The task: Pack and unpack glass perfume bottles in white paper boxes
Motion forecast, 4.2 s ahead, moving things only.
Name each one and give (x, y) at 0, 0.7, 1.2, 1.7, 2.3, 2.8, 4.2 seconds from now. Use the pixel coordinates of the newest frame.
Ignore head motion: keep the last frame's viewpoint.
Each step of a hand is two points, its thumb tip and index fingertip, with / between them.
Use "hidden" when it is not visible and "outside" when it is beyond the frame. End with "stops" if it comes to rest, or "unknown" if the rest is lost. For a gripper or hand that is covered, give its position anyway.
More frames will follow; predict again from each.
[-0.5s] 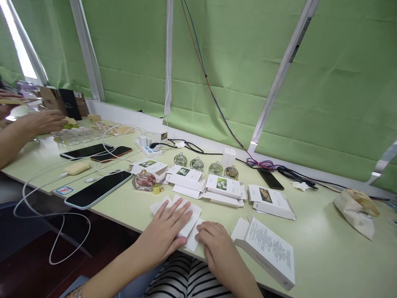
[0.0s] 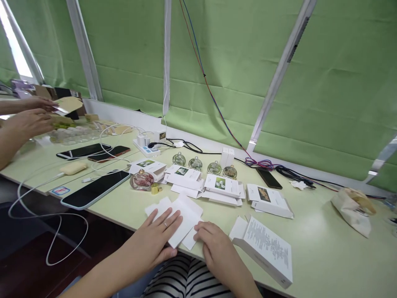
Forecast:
plain white cardboard box insert: (177, 221) (168, 221) (179, 225) (188, 219) (148, 218) hidden (134, 202)
white perfume box with printed text: (267, 249) (267, 249) (267, 249) (267, 249) (267, 249) (268, 247) (198, 220)
left hand: (176, 248)/(185, 219) (152, 235)/(174, 224) (172, 228)/(181, 230) (185, 249)/(195, 220) (148, 232)/(153, 223) unknown
right hand: (209, 244)/(192, 243) (199, 243)/(187, 230) (201, 239)/(194, 243) (210, 227)/(211, 210) (203, 236)/(195, 232) (277, 255)/(273, 222) (214, 233)/(222, 225)

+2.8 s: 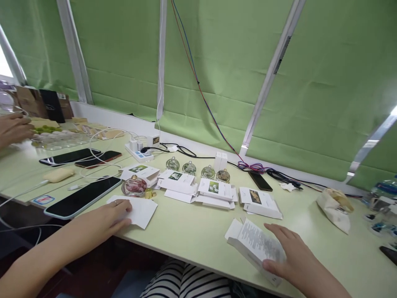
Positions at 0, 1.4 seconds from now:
white perfume box with printed text: (259, 248) (192, 225)
right hand: (267, 256)/(263, 224) (207, 236)/(215, 228)

